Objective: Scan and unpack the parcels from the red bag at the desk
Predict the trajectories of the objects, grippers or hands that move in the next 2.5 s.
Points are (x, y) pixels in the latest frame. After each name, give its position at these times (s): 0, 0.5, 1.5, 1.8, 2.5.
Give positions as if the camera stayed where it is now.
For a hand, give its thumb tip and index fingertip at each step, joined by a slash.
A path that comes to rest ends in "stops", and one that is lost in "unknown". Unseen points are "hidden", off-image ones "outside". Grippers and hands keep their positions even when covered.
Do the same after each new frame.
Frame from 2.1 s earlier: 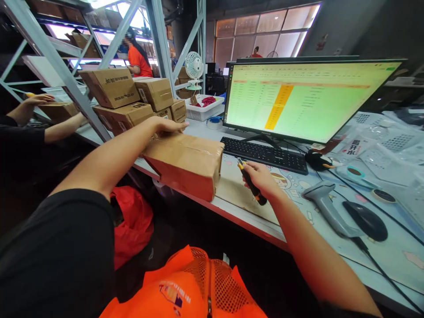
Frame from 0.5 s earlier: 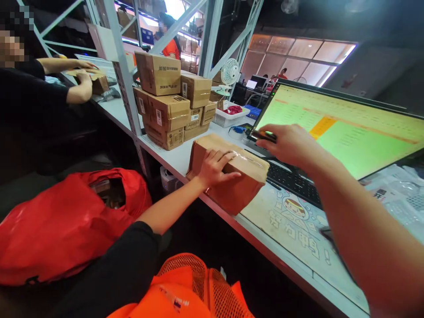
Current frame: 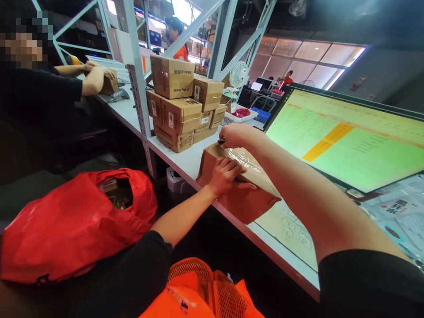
taped brown cardboard box: (238, 184) (242, 181) (260, 192) (257, 200) (270, 206)
black and yellow utility knife: (223, 141) (322, 214) (357, 255) stops
left hand: (255, 186)/(241, 172) (260, 187)/(243, 176) (281, 221)/(261, 199) (269, 200)/(266, 180) (257, 194)/(262, 192)
right hand: (227, 147)/(222, 142) (313, 211)/(312, 208) (275, 157)/(282, 162) (269, 163)/(272, 170) (291, 152)/(280, 151)

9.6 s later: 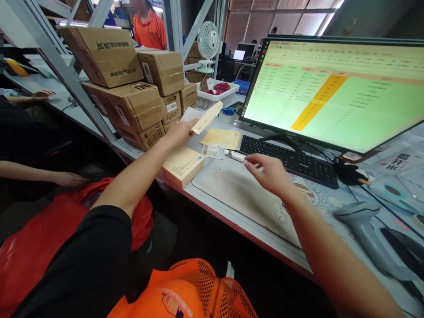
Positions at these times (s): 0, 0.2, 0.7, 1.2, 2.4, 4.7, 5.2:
tan paper envelope: (207, 117) (204, 118) (186, 97) (183, 101) (179, 107) (284, 209) (273, 222)
cream 'beauty' cloth pouch: hidden hidden hidden hidden hidden (233, 186) (231, 201)
pale pink instruction leaflet: (191, 117) (190, 117) hidden hidden hidden (263, 221) (255, 239)
small white label slip: (213, 152) (211, 151) (210, 144) (177, 161) (180, 161) (170, 157) (170, 157)
flat yellow cloth: (222, 139) (222, 139) (222, 139) (220, 137) (191, 145) stops
left hand: (192, 133)/(199, 119) (194, 134)/(200, 123) (181, 121)/(185, 112) (179, 129)/(181, 112) (177, 133)/(179, 115) (218, 178)/(217, 156) (216, 191)/(218, 174)
right hand: (245, 162)/(242, 160) (220, 154)/(219, 147) (218, 148)/(218, 141) (204, 139)/(208, 138) (186, 147)/(184, 148) unknown

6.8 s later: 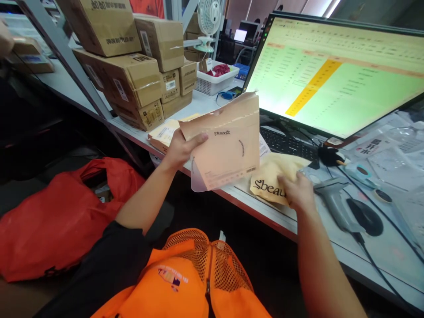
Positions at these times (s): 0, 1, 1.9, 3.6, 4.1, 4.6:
tan paper envelope: (224, 143) (211, 219) (231, 206) (232, 253) (235, 260) (234, 238)
cream 'beauty' cloth pouch: (278, 178) (268, 182) stops
pale pink instruction leaflet: (263, 148) (266, 230) (220, 234) hidden hidden (239, 211)
left hand: (208, 135)/(206, 124) (194, 193)/(195, 191) (216, 214)/(212, 209) (224, 204)/(212, 227) (230, 204)/(225, 231) (222, 197)/(219, 208)
right hand: (278, 174)/(285, 171) (281, 238)/(281, 236) (239, 238)/(251, 217) unknown

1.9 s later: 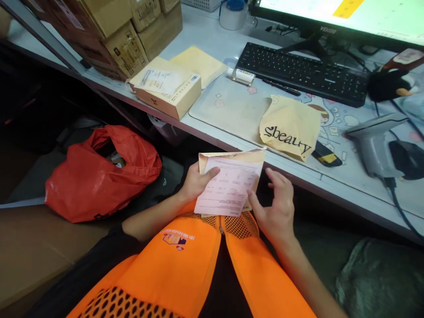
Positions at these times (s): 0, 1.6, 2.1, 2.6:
tan paper envelope: (238, 159) (238, 203) (241, 210) (241, 190)
pale pink instruction leaflet: (227, 186) hidden hidden (247, 162)
left hand: (221, 168)/(218, 165) (229, 155)/(216, 181) (236, 155)/(230, 184) (226, 149)/(225, 162)

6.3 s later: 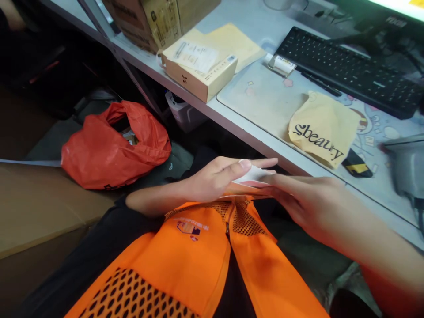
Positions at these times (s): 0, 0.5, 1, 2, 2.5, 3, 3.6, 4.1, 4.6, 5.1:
tan paper envelope: (248, 179) (260, 170) (251, 179) (256, 186) (237, 173) (235, 168) (223, 170) (237, 183) (232, 192) (235, 186)
cream 'beauty' cloth pouch: (323, 129) (323, 129) (323, 129) (307, 123) (289, 131) (324, 176) (230, 228) (250, 217) (283, 197) (292, 188)
left hand: (256, 161)/(274, 162) (243, 154)/(269, 150) (216, 178)/(237, 163) (230, 169)/(248, 166) (216, 157)/(234, 158) (222, 150)/(236, 152) (212, 150)/(223, 154) (222, 172)/(235, 175) (230, 186)/(244, 185) (234, 178)/(250, 177)

